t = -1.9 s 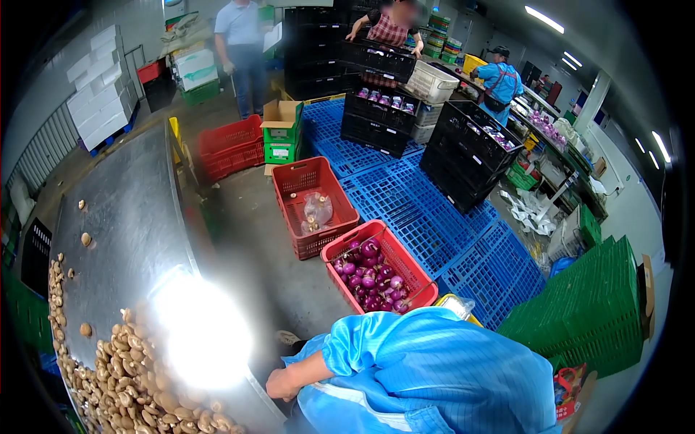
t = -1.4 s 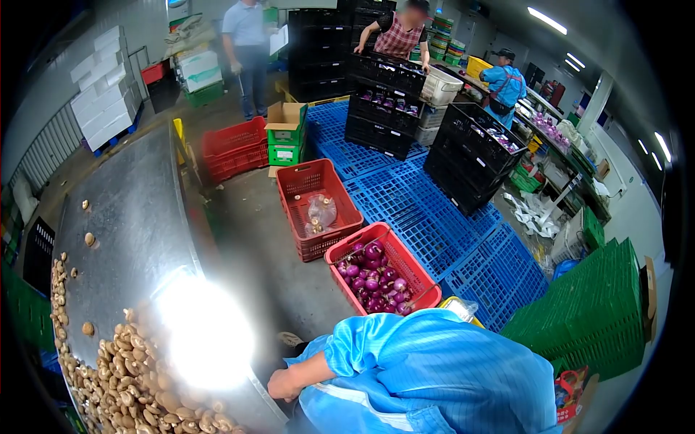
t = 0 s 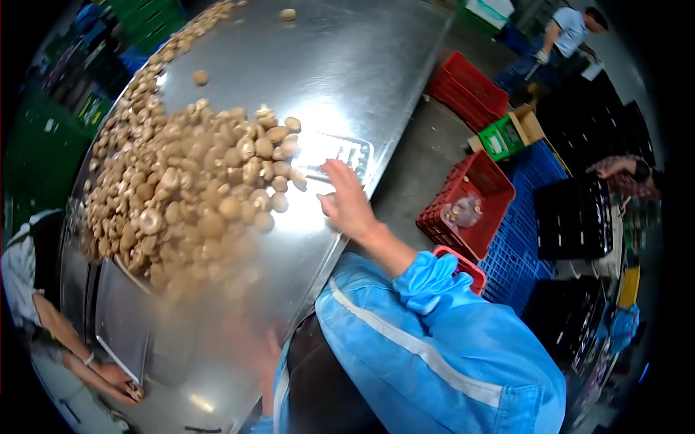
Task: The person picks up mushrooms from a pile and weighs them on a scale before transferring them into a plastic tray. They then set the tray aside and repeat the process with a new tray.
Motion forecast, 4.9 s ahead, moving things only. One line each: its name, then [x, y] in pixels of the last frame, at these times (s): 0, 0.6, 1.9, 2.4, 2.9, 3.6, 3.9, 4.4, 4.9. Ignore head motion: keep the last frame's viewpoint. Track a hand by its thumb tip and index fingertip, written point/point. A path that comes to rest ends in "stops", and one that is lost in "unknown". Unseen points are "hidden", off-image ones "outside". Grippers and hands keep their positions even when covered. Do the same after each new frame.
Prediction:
clear plastic tray: [335, 158] [321, 156] hidden hidden hidden [301, 265] [257, 299] [261, 328] [262, 315]
right hand: [321, 201]/[326, 168] [338, 179]/[340, 138] unknown

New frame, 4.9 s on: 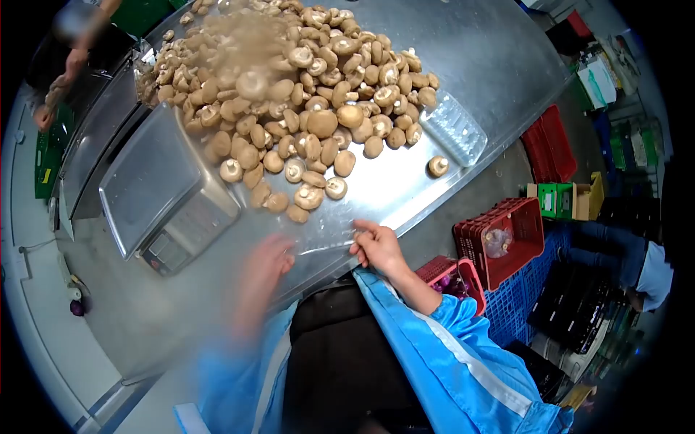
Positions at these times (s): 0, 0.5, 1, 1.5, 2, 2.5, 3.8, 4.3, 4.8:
clear plastic tray: [321, 237] [323, 150] [327, 177] [199, 180] [152, 190] [135, 199] [140, 190] stops
small brown mushroom: hidden hidden hidden hidden [318, 210] [318, 210] [384, 210] [152, 232] [117, 212]
left hand: [280, 244]/[278, 234] [295, 171]/[297, 162] [295, 198]/[293, 189] [177, 215]/[176, 206] [139, 222]/[138, 214] [131, 219]/[105, 193] [293, 260]/[285, 234] [177, 219]/[178, 206] [141, 201]/[110, 195]
right hand: [357, 236]/[353, 223] [360, 139]/[354, 145] [372, 175]/[362, 168] [237, 162]/[233, 157] [179, 181]/[180, 152] [166, 188]/[150, 171] [397, 209]/[398, 189] [272, 252]/[262, 221] [307, 235]/[298, 219]

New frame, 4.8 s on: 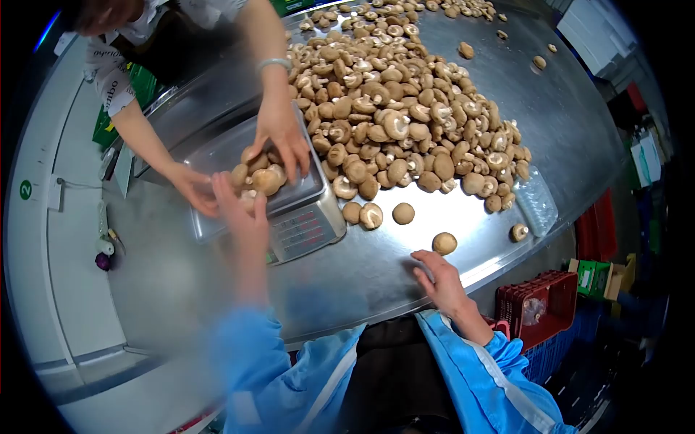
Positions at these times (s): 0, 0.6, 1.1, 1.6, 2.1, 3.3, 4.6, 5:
clear plastic tray: [534, 202] [534, 202] [536, 195] [549, 212] [484, 257] [465, 189] [262, 183] [253, 181]
round brown mushroom: [444, 243] [444, 243] [440, 221] [438, 212] [435, 212] hidden hidden hidden
large brown mushroom: hidden hidden hidden hidden hidden [468, 205] [276, 197] [274, 195]
left hand: [256, 194]/[221, 175] [412, 291]/[411, 266] [467, 253]/[473, 236] [462, 249]/[460, 222] [463, 255]/[463, 256] [438, 202]/[439, 197] [238, 209]/[237, 205] [218, 203]/[206, 182]
right hand: [420, 271]/[416, 256] [533, 224]/[550, 197] [536, 222]/[552, 195] [557, 226]/[556, 217] [514, 257]/[510, 243] [495, 186]/[483, 187] [305, 177]/[307, 158] [300, 196]/[305, 158]

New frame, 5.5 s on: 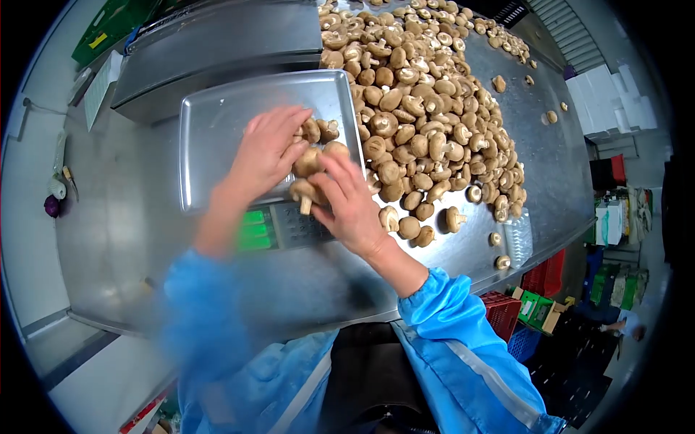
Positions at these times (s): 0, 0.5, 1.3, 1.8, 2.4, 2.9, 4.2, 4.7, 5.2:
large brown mushroom: [307, 193] [355, 175] [308, 148] [308, 148] [308, 148] [308, 148] hidden hidden hidden
left hand: [300, 145]/[307, 112] [299, 142]/[299, 110] [295, 152]/[287, 110] [240, 173]/[226, 131] [256, 259]/[248, 241] [336, 272]/[332, 255] [441, 288]/[442, 277] [441, 295]/[441, 285] [443, 296]/[444, 287]
right hand: [319, 208]/[315, 178] [358, 191]/[367, 155] [333, 148]/[356, 112] [361, 124]/[371, 94] [360, 127]/[354, 109] [470, 212]/[471, 210] [515, 245]/[535, 234] stops

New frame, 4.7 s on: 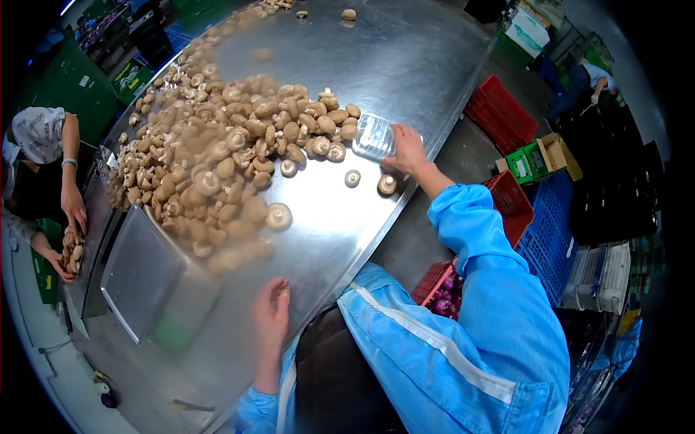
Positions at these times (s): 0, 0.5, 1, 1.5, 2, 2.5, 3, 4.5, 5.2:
clear plastic tray: [378, 139] [378, 140] [375, 141] [302, 286] [289, 283] [242, 211] [260, 226] [149, 277] [149, 277]
left hand: [285, 290]/[283, 281] [292, 289]/[289, 279] [289, 295]/[285, 283] [270, 287]/[269, 276] [272, 307]/[277, 301] [232, 235]/[232, 228] [242, 252]/[245, 246] [116, 309]/[109, 299] [117, 280]/[110, 272]
right hand: [386, 159]/[392, 127] [387, 161]/[396, 127] [386, 159]/[392, 124] [318, 261]/[310, 259] [314, 264]/[309, 252] [267, 184]/[263, 185] [294, 207]/[288, 202] [148, 266]/[140, 243] [167, 267]/[161, 248]

